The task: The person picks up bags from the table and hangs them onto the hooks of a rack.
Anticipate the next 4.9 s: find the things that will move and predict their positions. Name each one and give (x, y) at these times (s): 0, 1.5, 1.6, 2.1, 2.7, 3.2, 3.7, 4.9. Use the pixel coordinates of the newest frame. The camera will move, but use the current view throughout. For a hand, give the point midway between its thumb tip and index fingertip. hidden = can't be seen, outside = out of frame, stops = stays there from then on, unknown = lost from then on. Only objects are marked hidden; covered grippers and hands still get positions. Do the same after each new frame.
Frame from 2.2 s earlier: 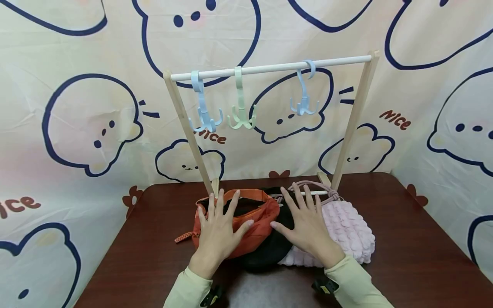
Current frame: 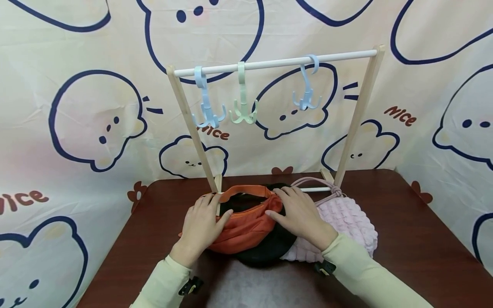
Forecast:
left hand: (222, 202) (209, 198) (209, 198) (207, 197) (206, 196) (207, 196) stops
right hand: (265, 201) (261, 194) (261, 194) (260, 191) (257, 190) stops

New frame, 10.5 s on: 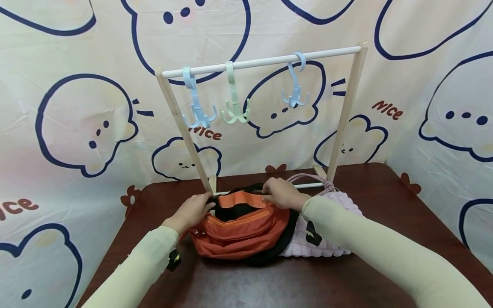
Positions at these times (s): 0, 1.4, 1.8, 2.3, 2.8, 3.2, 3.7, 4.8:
orange waist bag: (239, 232) (241, 238) (241, 240) (241, 240) stops
left hand: (210, 201) (211, 205) (209, 205) (208, 206) (204, 209) (203, 209) (202, 207) (198, 202)
right hand: (256, 200) (261, 205) (260, 205) (263, 207) (269, 209) (268, 209) (266, 206) (261, 198)

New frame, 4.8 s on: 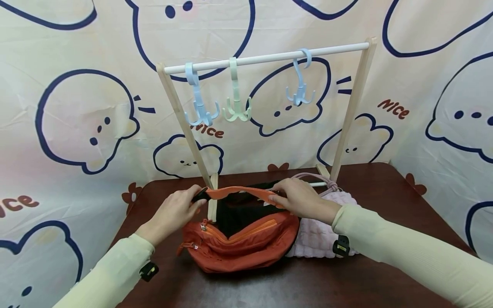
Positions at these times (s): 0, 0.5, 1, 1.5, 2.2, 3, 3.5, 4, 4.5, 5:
orange waist bag: (240, 243) (239, 244) (239, 244) (238, 242) (235, 236) (234, 233) (232, 231) (229, 228) (228, 226) (226, 223)
left hand: (200, 200) (198, 198) (196, 195) (195, 195) (194, 191) (191, 188) (190, 183) (185, 178) (184, 175) (184, 169)
right hand: (263, 198) (263, 197) (263, 196) (262, 194) (259, 190) (256, 186) (256, 183) (251, 181) (249, 176) (245, 171)

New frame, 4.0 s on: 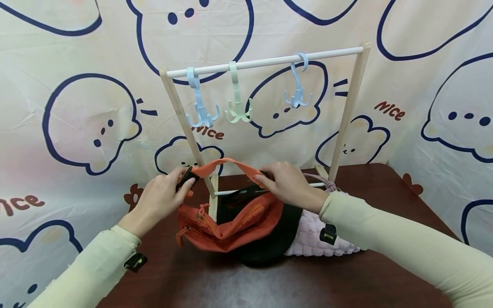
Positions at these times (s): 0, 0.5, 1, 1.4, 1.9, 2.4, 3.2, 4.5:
orange waist bag: (230, 227) (228, 224) (226, 221) (224, 218) (221, 215) (219, 211) (214, 202) (215, 197)
left hand: (186, 178) (186, 175) (185, 169) (183, 165) (180, 159) (177, 154) (171, 144) (173, 139)
right hand: (251, 181) (249, 175) (245, 170) (243, 166) (241, 162) (237, 156) (232, 145) (230, 138)

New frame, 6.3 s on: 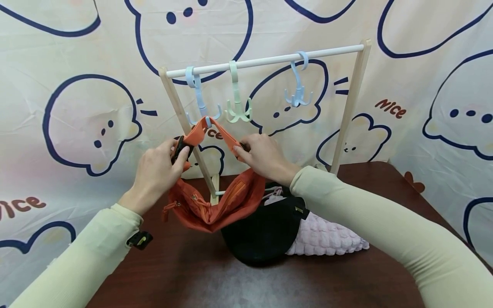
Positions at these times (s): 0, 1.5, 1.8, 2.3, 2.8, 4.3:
orange waist bag: (214, 204) (215, 204) (214, 203) (216, 201) (216, 200) (218, 194)
left hand: (179, 149) (187, 151) (188, 152) (191, 155) (191, 154) (196, 152)
right hand: (231, 150) (224, 156) stops

